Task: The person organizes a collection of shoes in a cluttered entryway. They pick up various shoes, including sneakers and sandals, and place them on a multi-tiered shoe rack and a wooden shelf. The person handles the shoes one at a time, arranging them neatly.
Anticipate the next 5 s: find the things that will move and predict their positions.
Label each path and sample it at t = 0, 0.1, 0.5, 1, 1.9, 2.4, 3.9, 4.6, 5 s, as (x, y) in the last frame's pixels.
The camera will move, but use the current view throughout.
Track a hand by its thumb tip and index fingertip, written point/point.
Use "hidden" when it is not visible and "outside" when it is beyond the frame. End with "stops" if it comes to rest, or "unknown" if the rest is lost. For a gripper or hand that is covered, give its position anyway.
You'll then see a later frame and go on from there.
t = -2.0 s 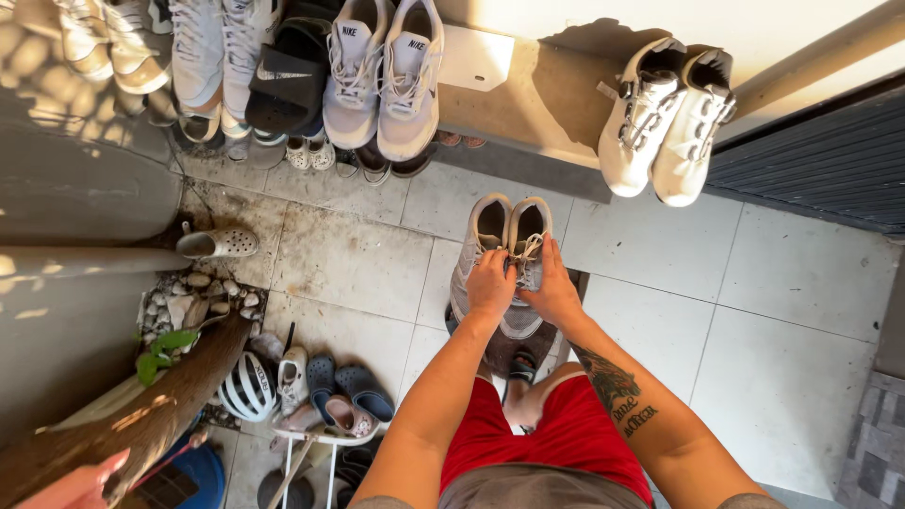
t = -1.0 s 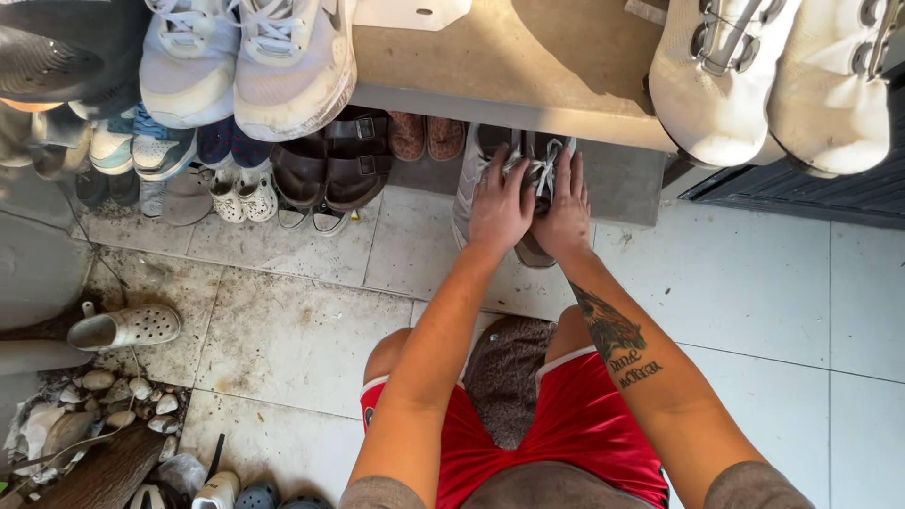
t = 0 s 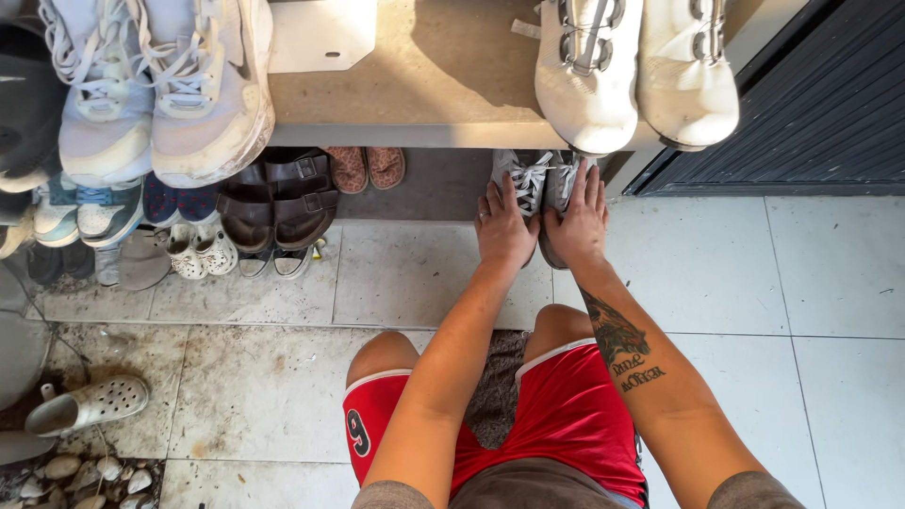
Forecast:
grey lace-up sneaker: (564, 192) (569, 190) (573, 185) (574, 185) (582, 197) stops
left hand: (538, 218)/(503, 172) (546, 212)/(510, 168) (554, 228)/(528, 169) (555, 234)/(532, 168) (537, 263)/(507, 227) (538, 264)/(497, 226) (460, 267)/(409, 227) outside outside
right hand: (546, 211)/(587, 160) (549, 209)/(589, 159) (554, 217)/(592, 161) (555, 212)/(595, 157) (560, 256)/(597, 222) (559, 255)/(601, 221) (467, 263)/(496, 184) outside/(457, 367) outside

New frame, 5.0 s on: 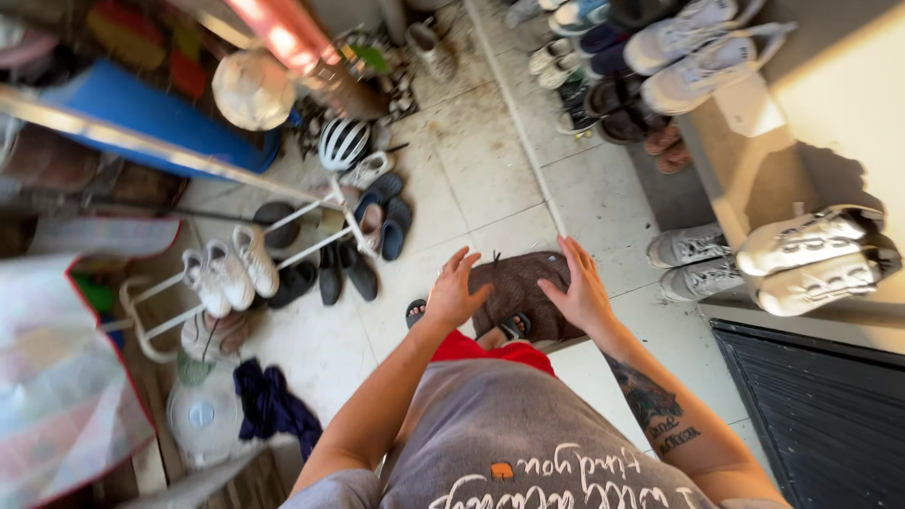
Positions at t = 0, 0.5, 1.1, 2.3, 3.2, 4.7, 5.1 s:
left hand: (488, 288)/(475, 254) (370, 321)/(352, 289) (252, 379)/(250, 359) (207, 391)/(206, 380) (161, 394)/(159, 357) outside outside
right hand: (541, 281)/(562, 235) (414, 311)/(421, 262) (294, 370)/(296, 324) (249, 343)/(237, 314) (246, 387)/(264, 357) outside outside

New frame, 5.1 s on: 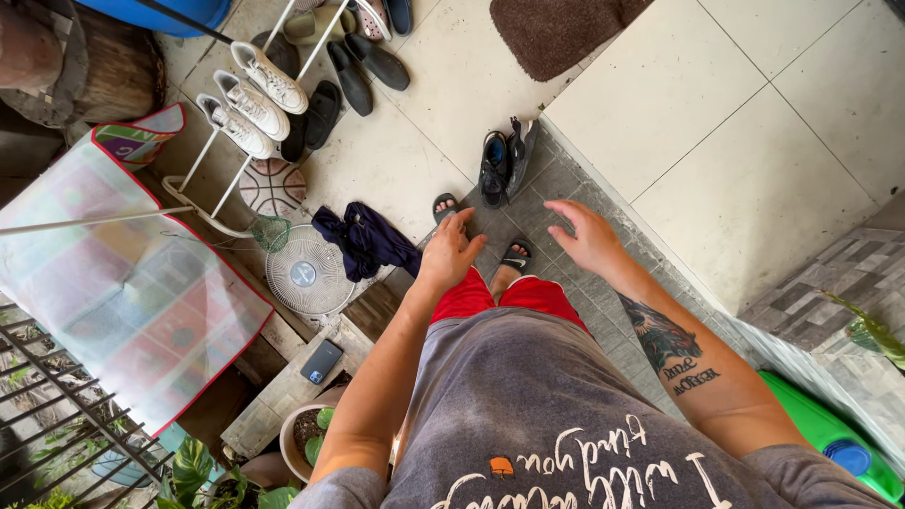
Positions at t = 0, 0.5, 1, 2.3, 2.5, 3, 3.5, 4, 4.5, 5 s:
black sneaker with blue insole: (493, 168) (493, 168) (493, 168) (494, 103) (492, 98) (484, 95) outside outside hidden hidden
black sneaker with blue insole: (520, 156) (520, 156) (520, 156) (520, 156) (517, 155) (513, 172) (499, 156) (473, 109) (470, 92) (486, 26)
left hand: (483, 238)/(469, 209) (467, 191)/(454, 157) (463, 165)/(456, 141) (487, 173)/(482, 162) (483, 169)/(478, 159) (477, 169)/(470, 162) (453, 121)/(448, 113) (406, 79)/(399, 58) (377, 59)/(368, 37) outside
right hand: (549, 228)/(546, 204) (527, 207)/(539, 176) (503, 178)/(520, 162) (520, 187)/(533, 170) (509, 180)/(531, 162) (512, 198)/(526, 188) (497, 187)/(515, 170) (470, 149)/(492, 124) (466, 143)/(493, 99) (492, 76)/(514, 34)

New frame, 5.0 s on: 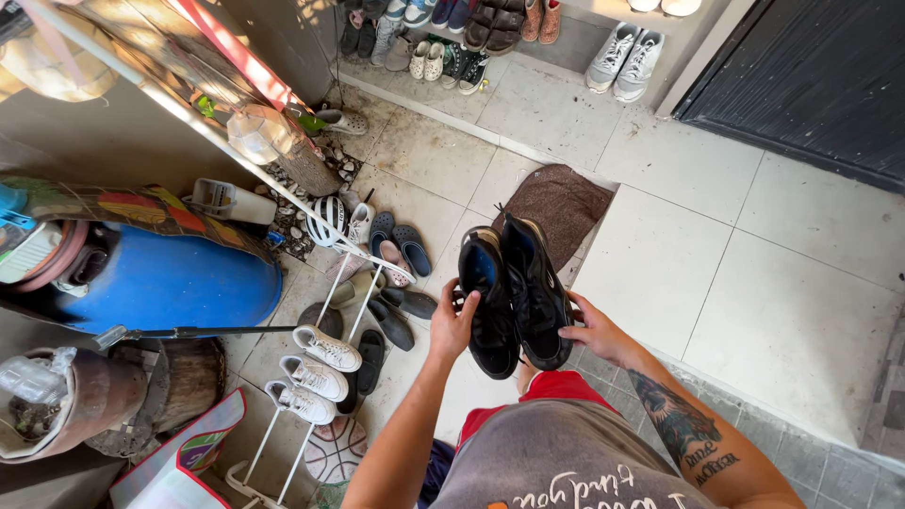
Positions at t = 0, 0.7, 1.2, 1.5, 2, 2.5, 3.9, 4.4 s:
black sneaker with blue insole: (488, 301) (481, 192) (461, 116) (459, 96) (483, 31) outside (489, 57) (526, 63)
black sneaker with blue insole: (536, 291) (526, 188) (507, 124) (504, 107) (525, 66) (542, 36) (515, 61) (552, 60)
left hand: (477, 294)/(459, 279) (468, 175)/(454, 172) (450, 101)/(442, 100) (452, 80)/(443, 79) (487, 47)/(469, 23) (509, 15)/outside (478, 51)/(480, 38) (510, 58)/(519, 46)
right hand: (562, 332)/(562, 293) (549, 219)/(548, 188) (519, 155)/(526, 131) (514, 133)/(524, 113) (532, 92)/(536, 73) (552, 58)/(549, 45) (511, 80)/(526, 75) (551, 79)/(567, 73)

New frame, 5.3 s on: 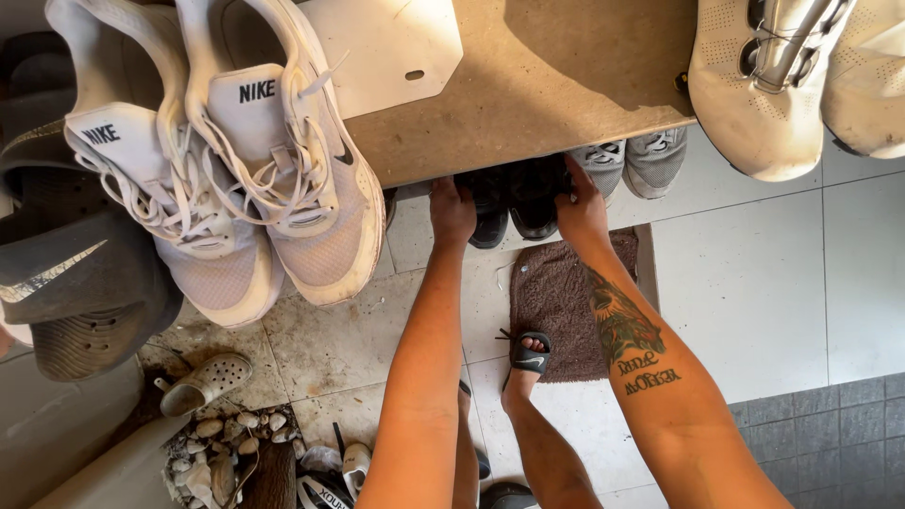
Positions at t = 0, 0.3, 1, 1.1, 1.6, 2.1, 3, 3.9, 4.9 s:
black sneaker with blue insole: (485, 206) (489, 205) (486, 202) (487, 203) (487, 199) (491, 197) (485, 194) (486, 183) (486, 183)
black sneaker with blue insole: (536, 197) (535, 195) (544, 191) (544, 191) (546, 187) (546, 187) (545, 181) (549, 171) (549, 171)
left hand: (461, 186)/(453, 162) (487, 190)/(457, 159) (488, 193)/(439, 144) (491, 192)/(439, 144) (459, 183)/(437, 155) (426, 178)/(421, 152) (531, 251)/(542, 200) (584, 483)/(575, 479) outside
right hand: (565, 197)/(571, 154) (555, 194)/(573, 152) (524, 238)/(550, 180) (526, 235)/(552, 178) (501, 259)/(524, 240) (501, 213)/(502, 212) (548, 216)/(575, 192) (648, 398)/(627, 379) outside

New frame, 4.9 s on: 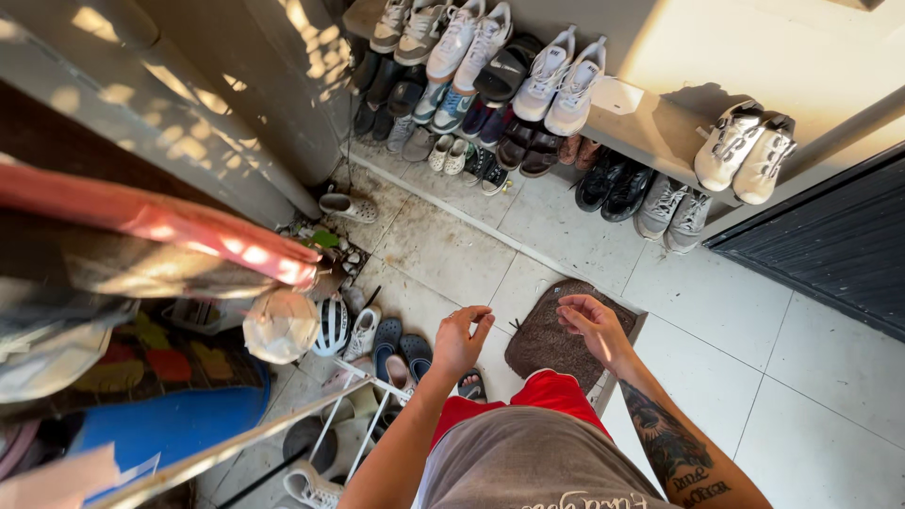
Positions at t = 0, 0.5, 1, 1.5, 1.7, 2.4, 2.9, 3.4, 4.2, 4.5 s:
left hand: (491, 318)/(488, 315) (540, 398)/(532, 386) outside outside outside outside outside outside outside outside
right hand: (569, 309)/(561, 303) (620, 373)/(608, 363) (729, 478)/(714, 466) outside outside outside outside outside outside outside

